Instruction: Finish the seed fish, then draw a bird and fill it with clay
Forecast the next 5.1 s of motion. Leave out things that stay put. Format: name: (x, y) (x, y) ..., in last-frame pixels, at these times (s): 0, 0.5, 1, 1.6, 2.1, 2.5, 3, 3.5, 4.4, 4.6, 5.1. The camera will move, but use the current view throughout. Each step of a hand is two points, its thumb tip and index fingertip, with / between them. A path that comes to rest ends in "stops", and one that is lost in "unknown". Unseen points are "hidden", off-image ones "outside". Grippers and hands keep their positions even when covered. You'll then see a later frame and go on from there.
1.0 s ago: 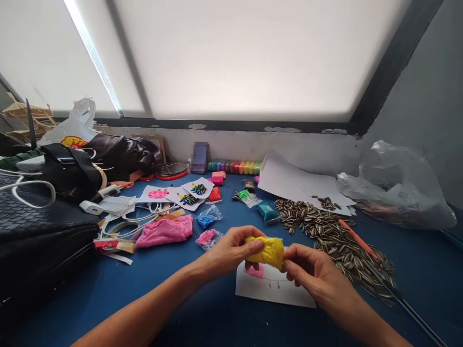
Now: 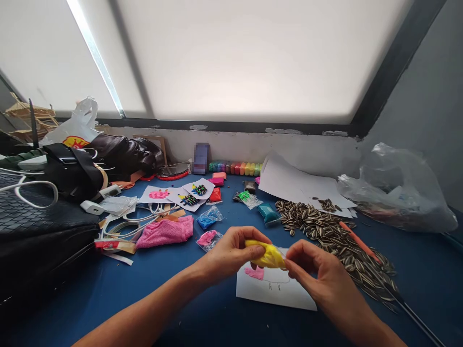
plastic packet of yellow clay: (265, 254) (264, 252) (264, 253) (271, 253) (272, 258) (269, 258) (270, 263) (269, 264) (262, 256) (261, 258) (256, 265)
piece of yellow clay: hidden hidden hidden hidden hidden hidden hidden hidden (291, 261) (295, 260) (285, 272)
left hand: (275, 250)/(273, 249) (273, 243)/(268, 245) (273, 258)/(267, 250) (281, 267)/(275, 254) (274, 262)/(272, 262) (276, 260)/(265, 260) (279, 262)/(271, 261) (273, 269)/(268, 267) (277, 269)/(273, 257) (270, 258)/(274, 265) (276, 284)/(270, 282)
right hand: (281, 258)/(286, 271) (279, 265)/(276, 264) (273, 266)/(271, 265) (275, 260)/(273, 259) (271, 264)/(279, 272) (270, 263)/(266, 259) (271, 263)/(270, 266) (268, 270)/(271, 282) (276, 259)/(272, 261) (281, 257)/(272, 251) (275, 271)/(269, 274)

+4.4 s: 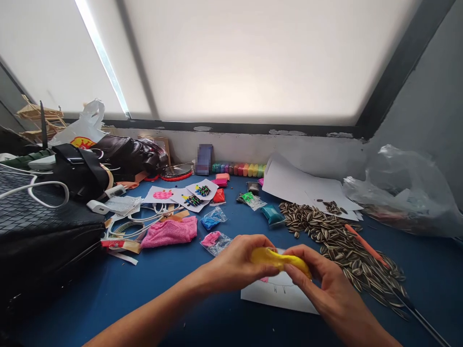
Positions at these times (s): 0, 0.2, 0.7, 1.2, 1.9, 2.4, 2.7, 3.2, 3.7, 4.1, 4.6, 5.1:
plastic packet of yellow clay: (269, 258) (268, 260) (263, 267) (255, 245) (246, 222) stops
piece of yellow clay: (298, 264) (302, 263) (292, 275) (318, 251) (291, 257) (286, 261) (283, 265) (283, 260) (280, 261) (280, 263) (286, 268) (283, 263)
left hand: (284, 272)/(279, 260) (277, 261)/(280, 268) (283, 287)/(276, 285) (271, 256)/(268, 253) (243, 219)/(243, 219) (240, 216)/(242, 220) (239, 217)/(242, 218) (246, 221)/(249, 223) (290, 257)/(282, 267) (296, 270)/(283, 271) (290, 261)/(284, 266) (288, 260)/(281, 267)
right hand: (283, 261)/(278, 263) (288, 260)/(278, 253) (282, 274)/(275, 276) (314, 241)/(313, 257) (286, 256)/(285, 261) (282, 261)/(281, 262) (281, 263)/(283, 267) (283, 259)/(282, 260) (282, 267)/(278, 256) (281, 272)/(271, 267) (283, 274)/(278, 266) (280, 274)/(273, 251)

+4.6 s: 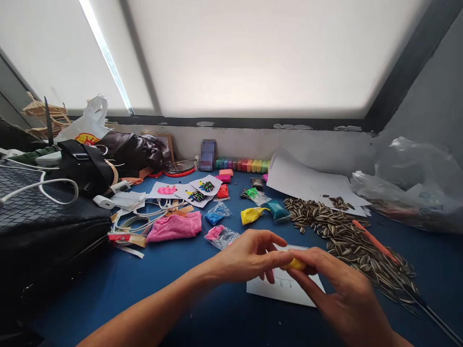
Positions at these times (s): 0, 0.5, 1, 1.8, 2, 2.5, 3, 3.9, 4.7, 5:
piece of yellow clay: (294, 263) (291, 258) (294, 263) (313, 250) (305, 248) (290, 259) (285, 255) (284, 259) (292, 268) (290, 275)
left hand: (299, 256)/(291, 262) (296, 255)/(288, 262) (300, 260)/(289, 270) (285, 240)/(278, 253) (283, 233)/(283, 232) (308, 266)/(304, 274) (301, 270)/(299, 266) (288, 275)/(286, 271) (295, 274)/(294, 278) (297, 264)/(291, 278)
right hand: (291, 269)/(286, 261) (288, 269)/(280, 246) (287, 272)/(279, 251) (305, 247)/(305, 254) (299, 250)/(298, 246) (284, 263)/(300, 278) (291, 260)/(292, 277) (289, 265)/(281, 248) (291, 261)/(288, 273) (289, 263)/(283, 267)

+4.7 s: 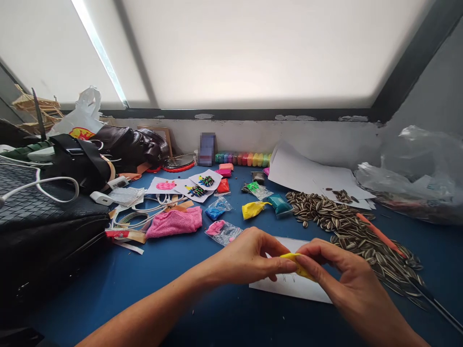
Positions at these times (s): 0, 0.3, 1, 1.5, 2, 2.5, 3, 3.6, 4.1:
piece of yellow clay: (297, 263) (295, 270) (299, 265) (301, 262) (297, 265) (292, 251) (291, 256) (287, 262) (292, 260)
left hand: (300, 269)/(299, 273) (303, 259)/(295, 273) (298, 278)/(294, 273) (307, 261)/(296, 264) (303, 258)/(296, 276) (293, 252)/(282, 257) (300, 250)/(291, 260) (304, 276)/(292, 276) (297, 255)/(296, 269)
right hand: (296, 256)/(292, 269) (293, 258)/(287, 262) (290, 256)/(292, 273) (293, 254)/(289, 266) (292, 253)/(287, 263) (299, 245)/(286, 237) (296, 253)/(289, 255) (291, 259)/(287, 260) (294, 255)/(286, 257)

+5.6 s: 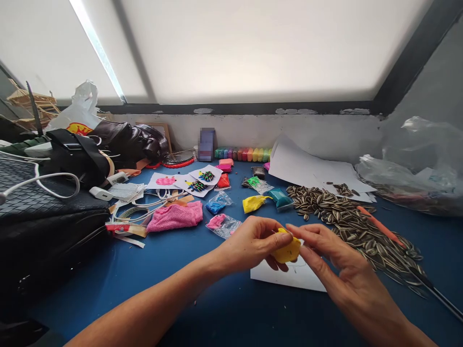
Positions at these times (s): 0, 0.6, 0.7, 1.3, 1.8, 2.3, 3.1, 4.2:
piece of yellow clay: (287, 247) (289, 248) (289, 249) (287, 251) (285, 249) (284, 248) (293, 243) (289, 258)
left hand: (306, 235)/(297, 250) (308, 239)/(300, 242) (306, 240)/(301, 240) (306, 239)/(295, 241) (308, 243)/(296, 245) (298, 237)/(295, 245) (314, 262)/(294, 246) (302, 256)/(295, 261)
right hand: (299, 246)/(285, 235) (299, 247)/(296, 244) (298, 246)/(294, 241) (294, 249)/(288, 243) (292, 250)/(287, 249) (292, 248)/(286, 238) (301, 243)/(298, 253) (297, 252)/(288, 257)

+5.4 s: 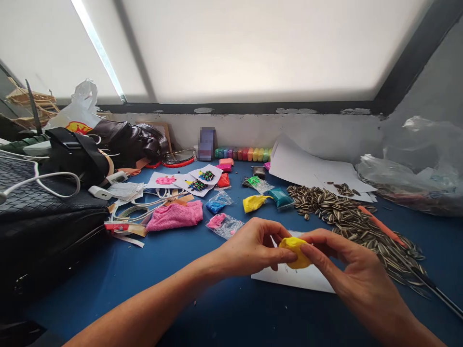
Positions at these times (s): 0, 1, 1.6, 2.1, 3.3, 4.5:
piece of yellow clay: (295, 252) (302, 260) (300, 264) (293, 243) (291, 247) (293, 255)
left hand: (305, 259)/(297, 254) (311, 257)/(299, 259) (314, 263)/(299, 267) (304, 257)/(290, 243) (259, 242)/(277, 233) (269, 278)/(289, 237)
right hand: (298, 244)/(293, 246) (300, 244)/(293, 253) (295, 252)/(293, 261) (300, 244)/(297, 258) (295, 242)/(296, 252) (298, 251)/(300, 260)

